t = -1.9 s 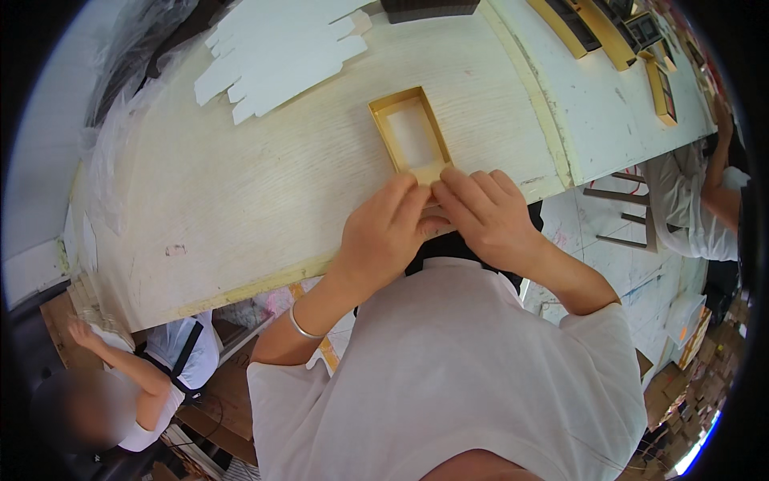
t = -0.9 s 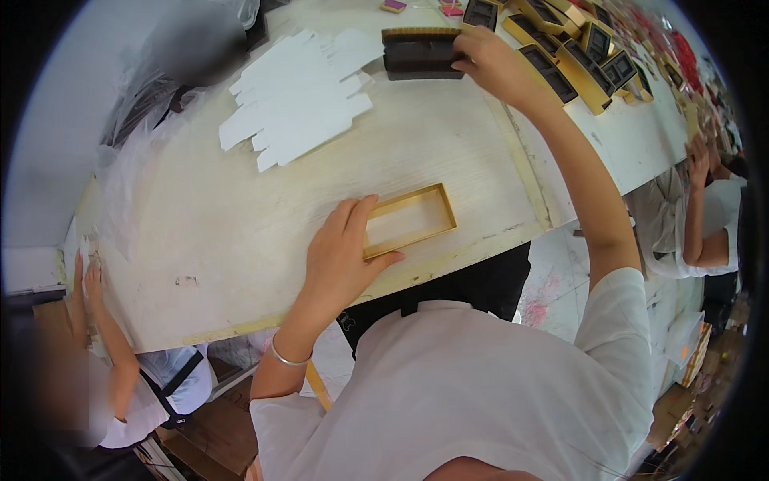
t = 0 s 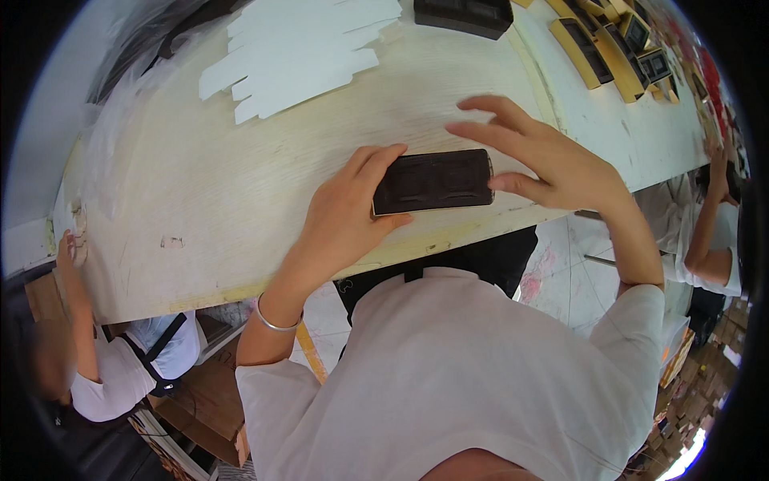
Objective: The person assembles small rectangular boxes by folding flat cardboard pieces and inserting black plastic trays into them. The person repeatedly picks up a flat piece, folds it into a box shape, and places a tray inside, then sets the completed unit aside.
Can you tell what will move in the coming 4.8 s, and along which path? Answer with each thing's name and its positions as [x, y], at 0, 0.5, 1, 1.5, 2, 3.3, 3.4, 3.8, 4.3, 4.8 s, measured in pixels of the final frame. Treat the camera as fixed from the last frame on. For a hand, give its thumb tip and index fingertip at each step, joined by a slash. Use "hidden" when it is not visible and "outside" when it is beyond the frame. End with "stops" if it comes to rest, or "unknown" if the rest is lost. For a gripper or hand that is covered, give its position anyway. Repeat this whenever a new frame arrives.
gold cardboard box: [430, 185] [427, 194] [420, 193] [524, 109] outside hidden hidden hidden hidden hidden
black plastic tray: [433, 182] [429, 190] [422, 190] [525, 106] outside hidden hidden hidden hidden hidden
gold and white cardboard box: [298, 51] [298, 51] [298, 51] [298, 51] [383, 100] [415, 210] [414, 220] [414, 209] [407, 203] [436, 188]
left hand: [403, 221]/[403, 150] [397, 229]/[405, 156] [393, 229]/[400, 156] [376, 172]/[361, 98] [345, 181]/[356, 159] [377, 215]/[386, 186] [384, 206]/[400, 172] [400, 188]/[420, 159] [389, 190]/[412, 161] [410, 261]/[431, 227]
right hand: [488, 178]/[461, 145] [492, 197]/[471, 177] [485, 204]/[458, 169] [550, 137]/[548, 98] [472, 192]/[453, 172] [464, 275]/[445, 238] [481, 257]/[467, 232] [447, 249]/[439, 239] [430, 244]/[415, 234] [465, 245]/[478, 229]

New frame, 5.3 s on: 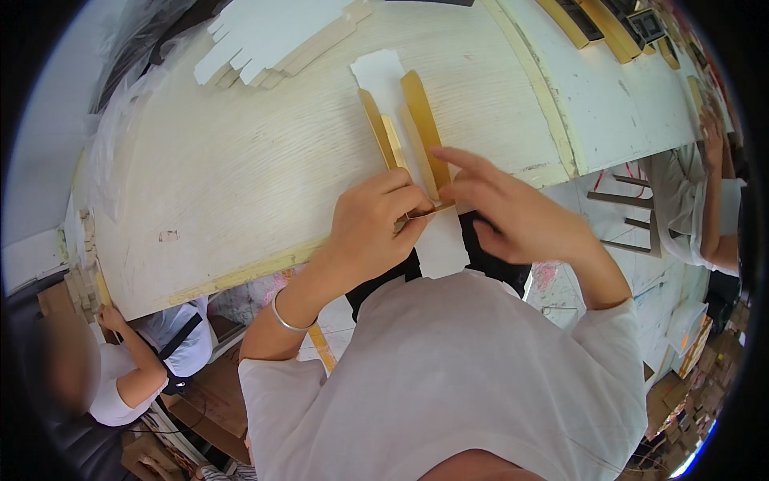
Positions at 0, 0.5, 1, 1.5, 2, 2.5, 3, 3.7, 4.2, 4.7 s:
gold and white cardboard box: [411, 156] [402, 139] [425, 144] [421, 174] [412, 168] [409, 164] [408, 161] [421, 167] [413, 157] [431, 164]
black plastic tray: hidden hidden hidden hidden hidden hidden hidden outside outside [433, 159]
stack of black plastic trays: [433, 1] [433, 1] [433, 1] [433, 1] [433, 1] [433, 1] [433, 1] [433, 1] outside outside
left hand: [426, 217]/[418, 212] [423, 201]/[412, 175] [411, 226]/[407, 212] [381, 206]/[392, 185] [422, 228]/[418, 218] [431, 234]/[424, 205] [420, 219]/[416, 208] [402, 211]/[392, 171] [389, 201]/[362, 130] [399, 203]/[391, 128]
right hand: [469, 221]/[446, 200] [445, 205]/[438, 180] [460, 212]/[442, 189] [495, 176]/[455, 157] [454, 223]/[441, 205] [458, 222]/[442, 213] [448, 220]/[433, 199] outside outside [453, 136]/[442, 118]

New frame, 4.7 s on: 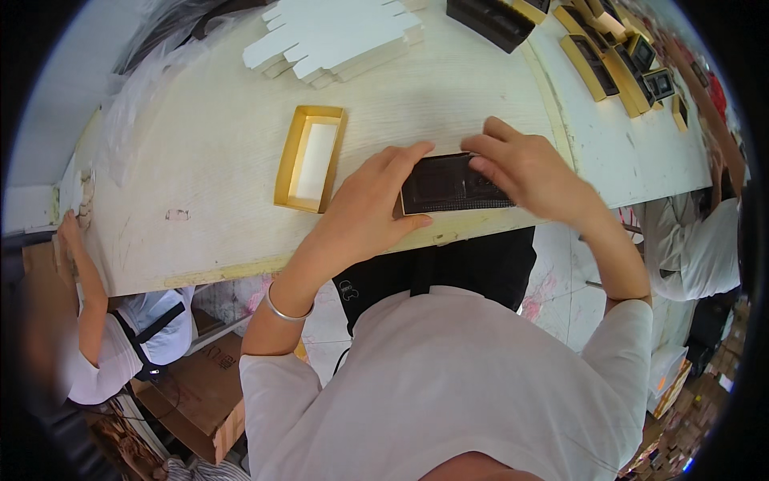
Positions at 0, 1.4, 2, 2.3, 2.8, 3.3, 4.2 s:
gold cardboard box: [310, 159] [391, 165] [451, 176] [441, 187] [437, 187] [423, 191] hidden
black plastic tray: [490, 16] [502, 12] [481, 164] [448, 182] [441, 184] [426, 187] hidden
left hand: [422, 219]/[427, 148] [375, 207]/[349, 140] [426, 214]/[419, 134] [416, 220]/[416, 156] [410, 226]/[416, 154] [398, 226]/[409, 152] [340, 81]/[335, 53]
right hand: [483, 164]/[473, 146] [516, 39]/[519, 28] [499, 135]/[515, 137] [508, 201]/[481, 157] [505, 199]/[487, 174] [483, 212]/[468, 187] [544, 62]/[540, 24]

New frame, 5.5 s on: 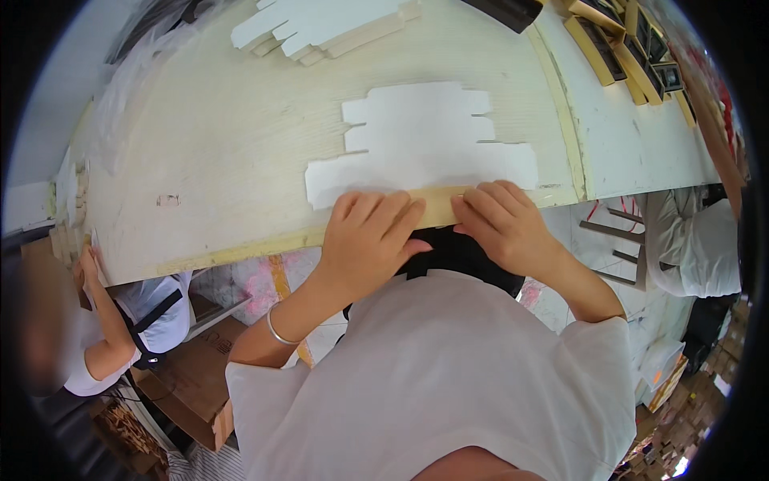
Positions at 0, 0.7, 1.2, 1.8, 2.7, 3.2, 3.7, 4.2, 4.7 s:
gold and white cardboard box: [421, 156] [408, 203] [409, 187] [407, 172] [462, 172] [465, 171] [468, 150] [472, 148] [446, 169]
left hand: [412, 222]/[414, 209] [387, 180]/[396, 145] [395, 162]/[415, 128] [371, 166]/[386, 120] [468, 248]/[452, 222] [465, 224]/[460, 214] [474, 212]/[465, 177] [440, 223]/[444, 210] [398, 178]/[412, 169]
right hand: [460, 225]/[462, 208] [473, 249]/[454, 209] [442, 231]/[426, 220] [401, 225]/[399, 215] [476, 241]/[485, 228] [492, 241]/[482, 207] [479, 218]/[481, 199] [485, 220]/[481, 206] [512, 191]/[492, 170]

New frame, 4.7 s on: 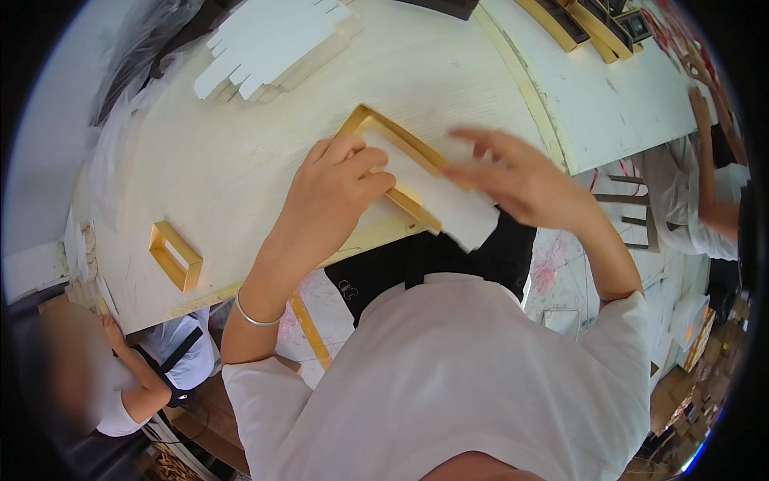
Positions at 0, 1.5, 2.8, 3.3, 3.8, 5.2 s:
gold and white cardboard box: [411, 174] [396, 148] [397, 166] [398, 178] [387, 183] hidden
black plastic tray: hidden hidden [433, 148] [400, 175] [388, 180] hidden
gold and white cardboard box: [273, 42] [273, 42] [273, 42] [273, 42] [273, 42] [400, 176]
left hand: [370, 192]/[382, 181] [420, 207]/[407, 192] [382, 212]/[358, 131] [377, 210]/[370, 148] [367, 212]/[365, 148] [402, 237]/[403, 225]
right hand: [486, 182]/[457, 166] [432, 207]/[426, 191] [454, 129]/[434, 126] [419, 160]/[403, 135] [458, 185]/[426, 163] [452, 225]/[438, 201]

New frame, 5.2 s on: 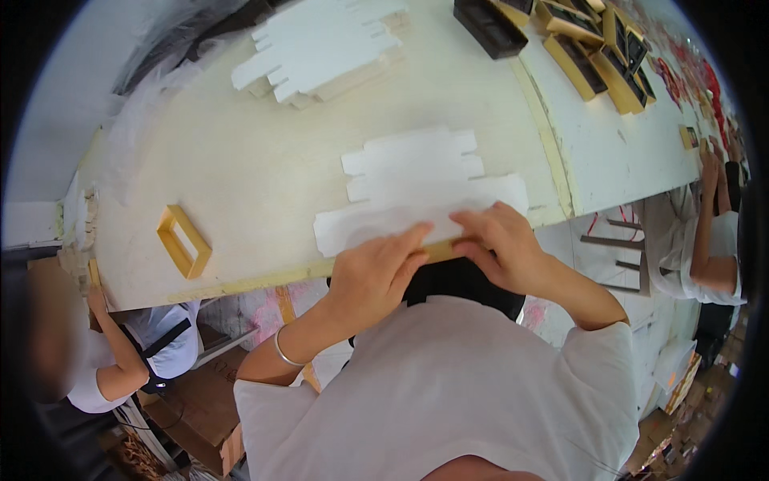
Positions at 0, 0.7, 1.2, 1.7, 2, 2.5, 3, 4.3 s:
gold and white cardboard box: [421, 198] [428, 168] [427, 225] [427, 218] [415, 206] [419, 197] [415, 194] [412, 181]
left hand: [417, 256]/[420, 244] [419, 243]/[399, 217] [399, 195]/[414, 160] [406, 200]/[430, 171] [385, 196]/[412, 155] [411, 271]/[416, 233] [433, 246]/[421, 239] [408, 234]/[411, 207]
right hand: [463, 250]/[454, 226] [444, 228]/[439, 218] [481, 262]/[467, 243] [448, 257]/[438, 249] [432, 235]/[429, 228] [433, 249]/[444, 231] [462, 252]/[437, 231] [449, 231]/[451, 222]

